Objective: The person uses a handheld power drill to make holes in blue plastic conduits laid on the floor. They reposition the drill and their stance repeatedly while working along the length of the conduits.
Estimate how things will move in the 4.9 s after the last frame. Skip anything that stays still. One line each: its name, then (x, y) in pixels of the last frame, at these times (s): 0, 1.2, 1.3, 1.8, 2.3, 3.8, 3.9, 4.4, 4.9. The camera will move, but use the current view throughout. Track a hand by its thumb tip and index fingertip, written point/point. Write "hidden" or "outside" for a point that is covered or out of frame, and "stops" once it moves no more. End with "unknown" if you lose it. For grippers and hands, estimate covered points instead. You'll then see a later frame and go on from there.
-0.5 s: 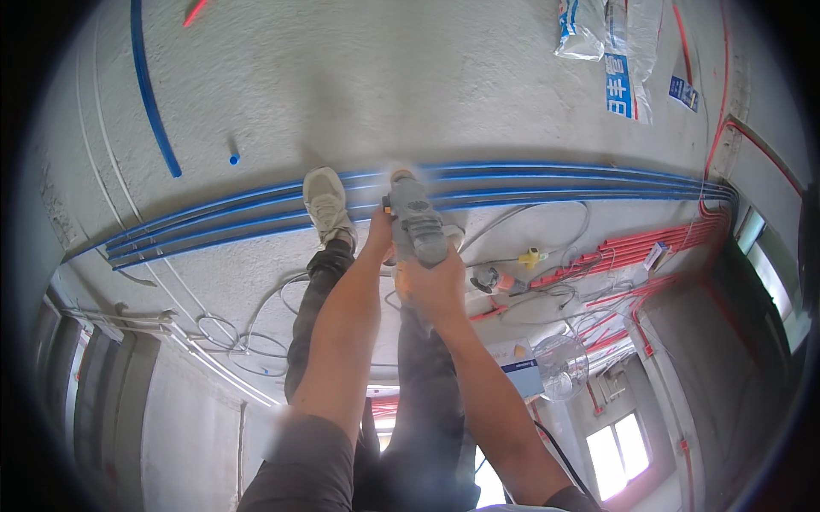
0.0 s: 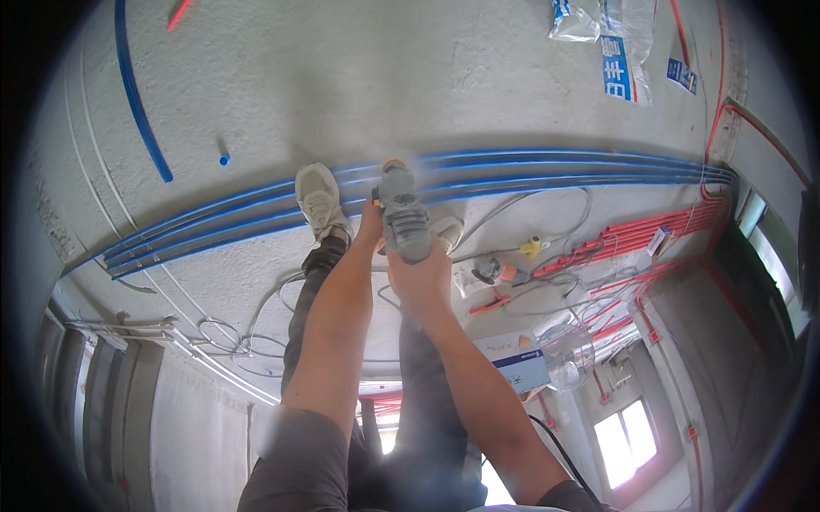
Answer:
grey and orange power drill: (405, 220) (397, 204) (398, 202) (407, 315) (390, 369) (149, 369) (146, 366) (145, 354) (137, 334)
left hand: (387, 195)/(395, 191) (378, 189)/(389, 188) (376, 188)/(387, 188) (380, 281)/(392, 273) (357, 322)/(366, 310) (152, 342)/(157, 337) (149, 341)/(156, 334) (154, 325)/(157, 319) (147, 308)/(152, 303)
right hand: (393, 250)/(408, 239) (384, 238)/(393, 222) (391, 233)/(400, 221) (426, 402)/(436, 369) (404, 443)/(408, 426) (139, 411)/(143, 395) (136, 408)/(141, 393) (128, 392)/(131, 385) (115, 366)/(120, 359)

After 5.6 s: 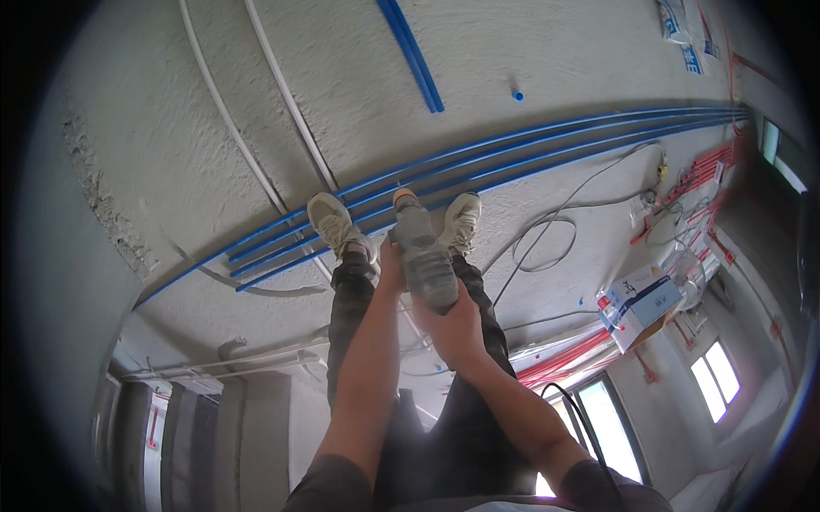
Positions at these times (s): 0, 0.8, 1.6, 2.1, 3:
grey and orange power drill: (423, 256) (457, 236) (470, 221) (459, 207) (489, 211)
left hand: (405, 236)/(413, 231) (426, 214)/(425, 207) (443, 197)/(449, 195) (433, 191)/(446, 194) (455, 189)/(461, 186)
right hand: (420, 304)/(435, 283) (456, 272)/(464, 261) (475, 253)/(484, 243) (478, 237)/(487, 225) (495, 236)/(500, 231)

